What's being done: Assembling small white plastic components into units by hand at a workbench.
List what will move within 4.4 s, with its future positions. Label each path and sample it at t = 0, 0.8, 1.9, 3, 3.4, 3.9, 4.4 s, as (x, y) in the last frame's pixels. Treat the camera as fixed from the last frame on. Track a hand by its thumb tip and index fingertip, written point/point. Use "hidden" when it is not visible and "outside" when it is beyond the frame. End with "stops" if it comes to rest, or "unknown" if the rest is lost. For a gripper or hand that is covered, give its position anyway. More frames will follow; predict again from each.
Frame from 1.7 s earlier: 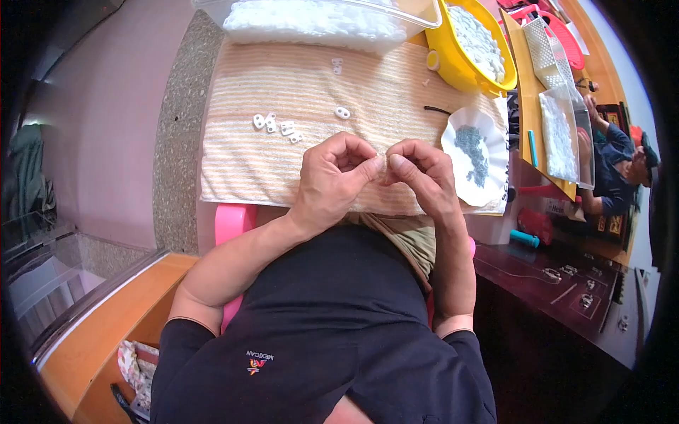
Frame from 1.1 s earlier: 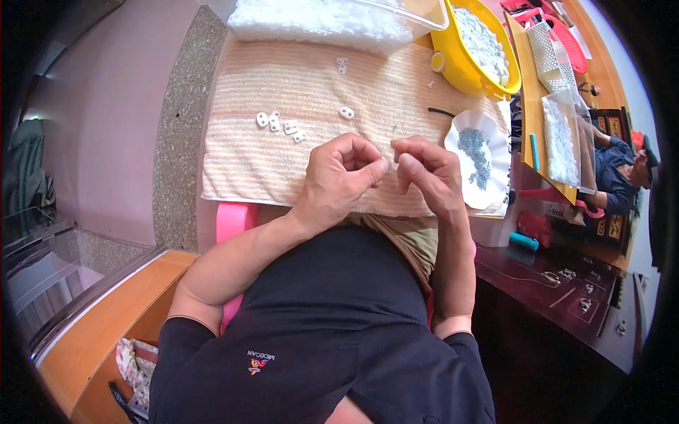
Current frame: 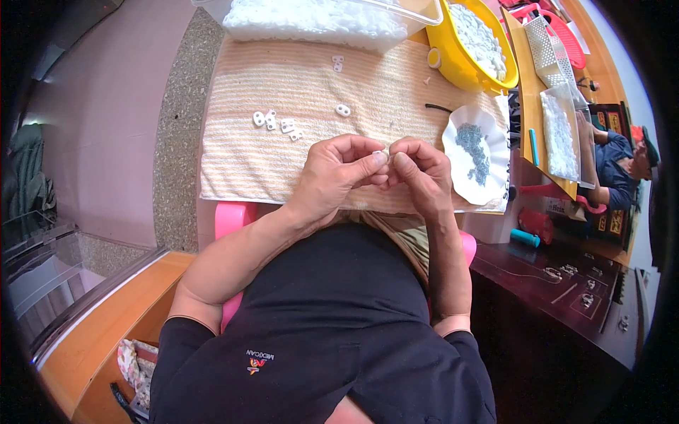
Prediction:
white plastic cord lock insert: (385, 155) (383, 154) (383, 157) (384, 152) (383, 152) (383, 150) (376, 145)
white oval two-hole cord lock housing: (343, 109) (343, 109) (343, 109) (343, 109) (343, 109) (358, 117) (374, 126)
tiny metal spring: hidden (389, 155) (388, 157) (391, 152) (392, 149) (393, 147) (383, 141)
left hand: (382, 157)/(385, 151) (378, 155)/(385, 148) (380, 158)/(385, 151) (378, 156)/(383, 149) (373, 155)/(380, 142) (375, 154)/(380, 140) (369, 146)/(374, 136)
right hand: (398, 156)/(391, 156) (397, 152)/(389, 153) (394, 154)/(387, 156) (400, 150)/(392, 147) (372, 119)/(369, 109) (353, 121)/(354, 114) (379, 129)/(376, 123)

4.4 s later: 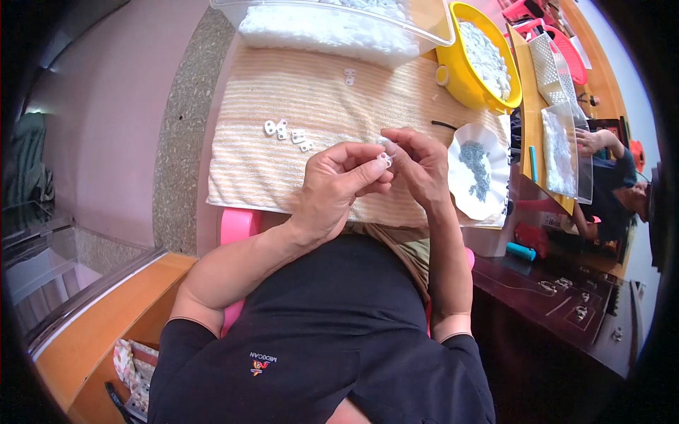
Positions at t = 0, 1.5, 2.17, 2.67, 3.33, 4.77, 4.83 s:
white oval two-hole cord lock housing: (383, 141) (390, 157) (391, 157) (391, 160) (388, 158) (394, 157) (394, 157)
right hand: (387, 144)/(384, 138) (394, 166)/(386, 143) (394, 161)/(388, 149) (399, 161)/(391, 151) (392, 167)/(385, 145) (400, 164)/(390, 148) (400, 165)/(391, 149)

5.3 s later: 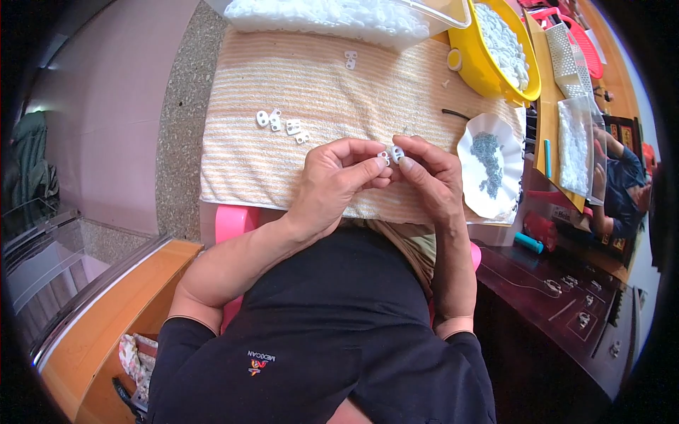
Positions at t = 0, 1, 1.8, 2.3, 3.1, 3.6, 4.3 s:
white plastic cord lock insert: (384, 158) (389, 159) (396, 168) (399, 178) (407, 182) hidden hidden
white oval two-hole cord lock housing: (398, 154) (396, 158) (404, 168) (405, 180) (412, 181) (478, 130) hidden
left hand: (380, 159)/(384, 151) (382, 161)/(386, 154) (392, 170)/(385, 169) (395, 180)/(393, 180) (395, 174)/(395, 175) (390, 163)/(394, 163) (391, 166)/(394, 165)
right hand: (404, 163)/(396, 140) (402, 166)/(393, 143) (409, 176)/(400, 153) (407, 191)/(401, 162) (413, 190)/(413, 179) (483, 136)/(482, 122) (508, 89)/(513, 71)

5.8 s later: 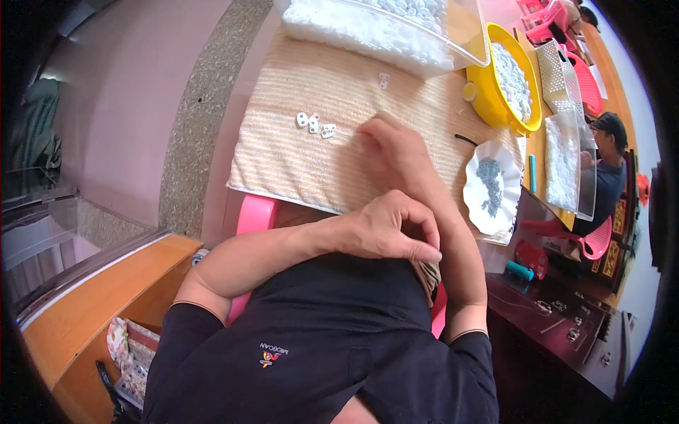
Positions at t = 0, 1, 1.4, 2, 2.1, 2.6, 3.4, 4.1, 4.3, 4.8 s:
tiny metal spring: (424, 147) (424, 147) hidden hidden hidden (414, 170) hidden hidden (416, 173) (415, 174)
left hand: (430, 258)/(433, 251) (411, 172)/(411, 166) (407, 168)/(407, 164) (407, 168)/(407, 166) (407, 168)/(407, 166) (407, 171)/(407, 167) (410, 176)/(409, 172) (409, 175)/(410, 170) stops
right hand: (369, 143)/(367, 139) (438, 165)/(438, 155) (428, 150)/(426, 143) (433, 152)/(432, 148) (435, 154)/(432, 148) (419, 176)/(421, 167) (414, 186)/(413, 177) (419, 180)/(414, 171) (422, 176)/(415, 168) (420, 175)/(413, 169)

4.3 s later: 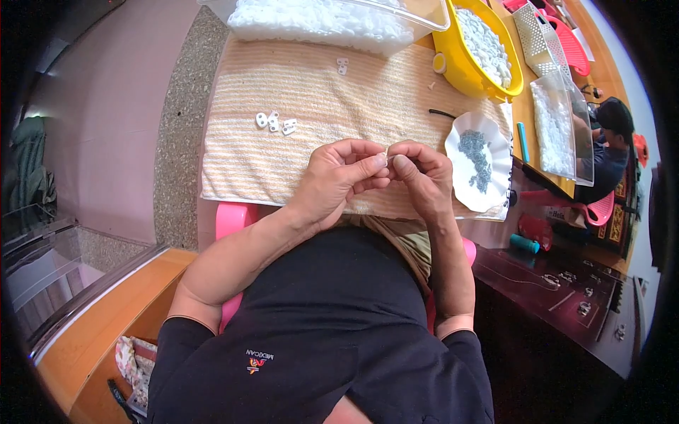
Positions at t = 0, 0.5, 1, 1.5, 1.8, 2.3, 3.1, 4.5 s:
right hand: (397, 160)/(390, 153) (396, 159)/(388, 153) (395, 158)/(387, 154) (393, 160)/(388, 158) (391, 161)/(387, 159) (394, 158)/(385, 158) (392, 161)/(387, 164) (323, 104)/(320, 98)

